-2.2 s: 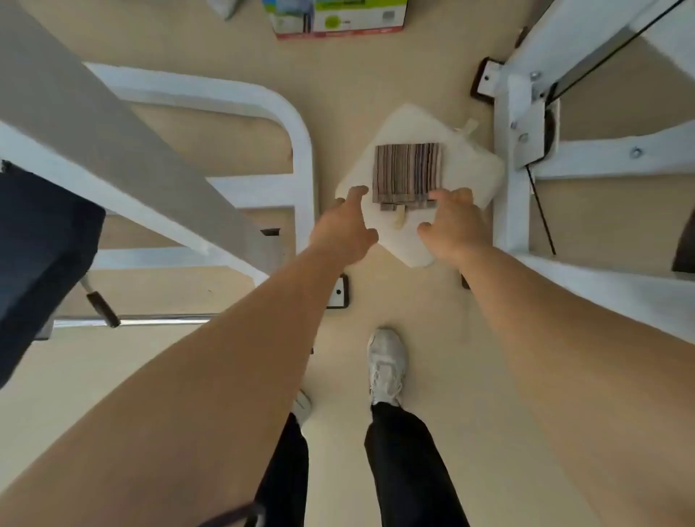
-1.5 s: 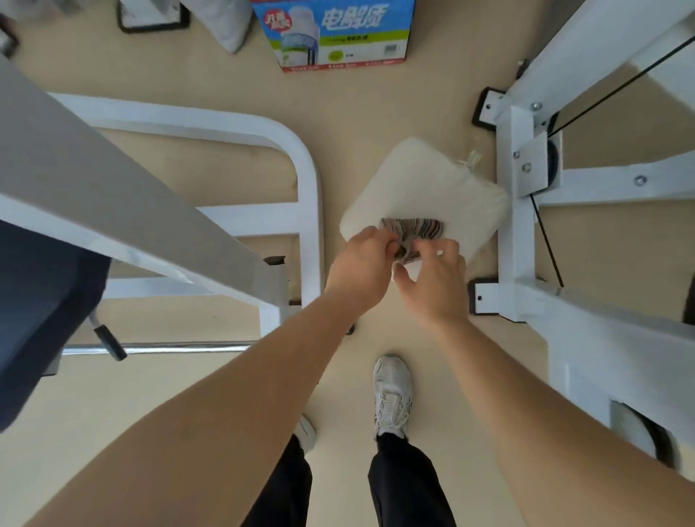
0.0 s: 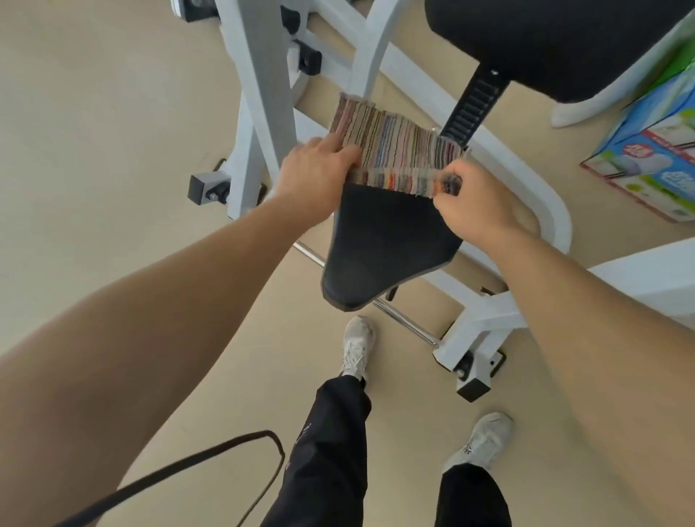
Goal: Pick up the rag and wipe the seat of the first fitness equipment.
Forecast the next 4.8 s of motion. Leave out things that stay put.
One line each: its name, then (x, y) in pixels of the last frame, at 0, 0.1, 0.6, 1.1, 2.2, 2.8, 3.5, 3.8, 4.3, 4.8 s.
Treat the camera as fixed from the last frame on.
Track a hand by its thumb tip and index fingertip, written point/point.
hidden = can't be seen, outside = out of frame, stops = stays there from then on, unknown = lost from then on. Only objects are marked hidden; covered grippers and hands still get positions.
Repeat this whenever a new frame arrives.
multicolored striped rag: (395, 152) (380, 196) (375, 213) (383, 209) (380, 231) (399, 221) (399, 199) (386, 180) (416, 198) (404, 190)
left hand: (345, 172)/(351, 159) (335, 222)/(340, 214) (368, 225)/(358, 198) (379, 223)/(373, 197) (375, 241)/(378, 215) (399, 234)/(399, 209) (402, 181)/(408, 165) (386, 155)/(380, 163) (418, 178)/(411, 172) (403, 167)/(400, 159)
right hand: (438, 193)/(435, 186) (419, 241)/(416, 236) (375, 241)/(386, 216) (388, 244)/(404, 218) (380, 247)/(402, 225) (407, 236)/(435, 220) (405, 188)/(428, 172) (393, 162)/(403, 161) (425, 190)/(438, 192) (418, 179)/(429, 181)

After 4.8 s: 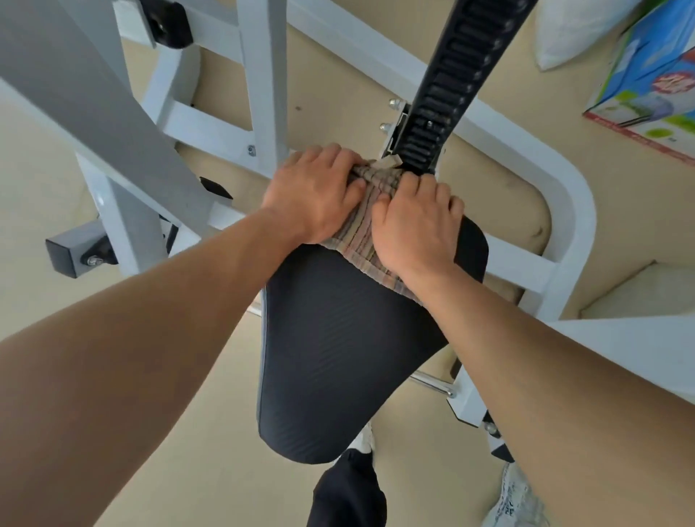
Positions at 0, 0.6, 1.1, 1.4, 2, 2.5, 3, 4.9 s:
multicolored striped rag: (369, 217) (428, 239) (367, 199) (351, 214) (318, 254) (306, 312) (302, 320) hidden
left hand: (360, 178)/(352, 164) (433, 208)/(413, 194) (347, 172)/(343, 159) (305, 187)/(307, 162) (268, 253)/(261, 227) (268, 338)/(271, 302) (259, 346)/(267, 309) unknown
right hand: (388, 195)/(407, 191) (456, 215)/(471, 229) (348, 199)/(362, 156) (300, 226)/(323, 177) (276, 286)/(285, 229) (273, 344)/(295, 277) (270, 343)/(279, 283) unknown

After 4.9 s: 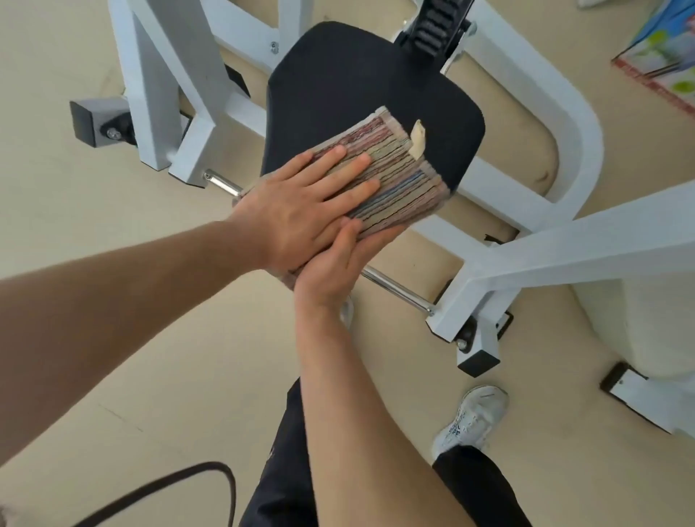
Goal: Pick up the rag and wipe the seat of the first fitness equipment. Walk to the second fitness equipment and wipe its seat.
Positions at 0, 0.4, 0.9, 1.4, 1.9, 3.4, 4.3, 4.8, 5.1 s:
multicolored striped rag: hidden (405, 171) (436, 156) (433, 142) (416, 121) (345, 199) hidden hidden hidden

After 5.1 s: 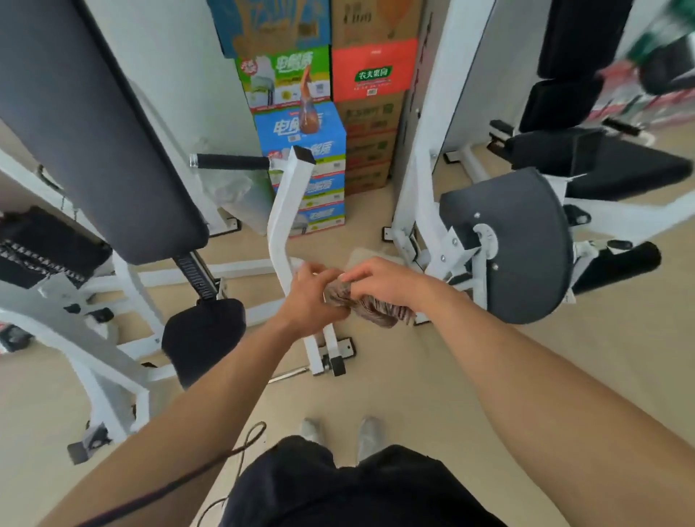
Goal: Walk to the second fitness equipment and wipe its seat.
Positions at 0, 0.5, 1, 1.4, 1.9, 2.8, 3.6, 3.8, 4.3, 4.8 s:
multicolored striped rag: (367, 303) (456, 346) (622, 377) outside outside outside outside outside outside (632, 67)
left hand: (350, 315)/(346, 282) (431, 320)/(414, 309) (596, 340)/(592, 326) outside outside outside outside outside outside (646, 81)/(648, 80)
right hand: (353, 293)/(336, 289) (479, 333)/(486, 330) (661, 362)/(658, 375) outside outside outside outside outside (691, 48)/(692, 51) (624, 57)/(621, 60)

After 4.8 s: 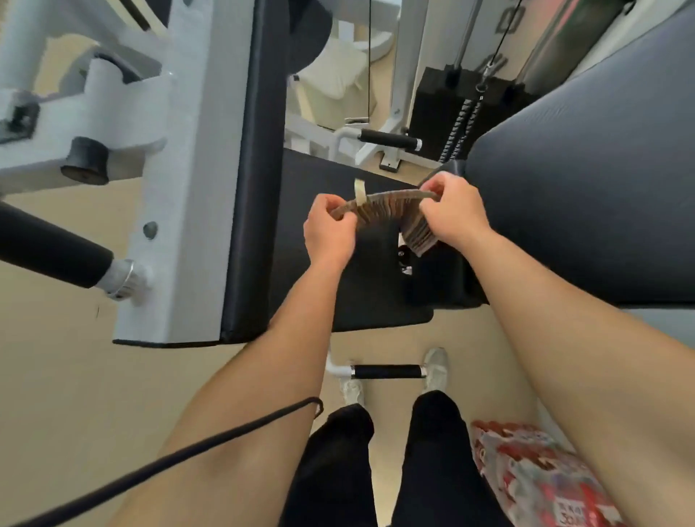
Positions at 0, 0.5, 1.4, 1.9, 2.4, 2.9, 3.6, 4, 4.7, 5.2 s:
multicolored striped rag: (395, 211) (350, 250) (315, 230) (298, 186) (296, 296) (357, 285) (313, 195) (305, 175) (289, 169) (287, 168)
left hand: (350, 212)/(345, 203) (319, 290)/(315, 292) (308, 236)/(294, 213) (295, 183)/(279, 164) (295, 307)/(274, 288) (355, 293)/(350, 269) (307, 192)/(289, 173) (296, 158)/(280, 144) (276, 137)/(269, 149) (279, 139)/(275, 151)
right hand: (422, 198)/(416, 192) (374, 291)/(369, 291) (320, 235)/(327, 211) (306, 183)/(308, 160) (309, 312)/(306, 285) (364, 299)/(381, 279) (320, 195)/(320, 170) (308, 166)/(306, 151) (290, 146)/(291, 155) (292, 149)/(291, 157)

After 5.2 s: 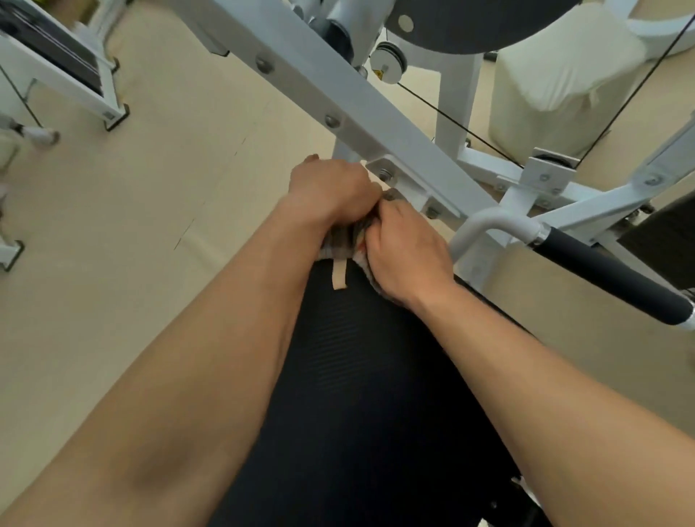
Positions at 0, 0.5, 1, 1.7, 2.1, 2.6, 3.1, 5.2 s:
multicolored striped rag: (356, 237) (371, 250) (394, 270) (437, 311) (484, 342) (533, 374) (538, 384) (525, 365)
left hand: (367, 179)/(357, 192) (386, 194)/(362, 201) (399, 229)/(377, 232) (454, 275)/(433, 270) (499, 317)/(490, 302) (615, 382)/(589, 374) (598, 364)/(559, 358) (533, 333)/(529, 330)
right hand: (376, 212)/(373, 220) (392, 230)/(389, 238) (425, 301)/(420, 239) (473, 316)/(475, 314) (511, 337)/(511, 341) (613, 412)/(614, 445) (601, 392)/(584, 400) (544, 336)/(525, 359)

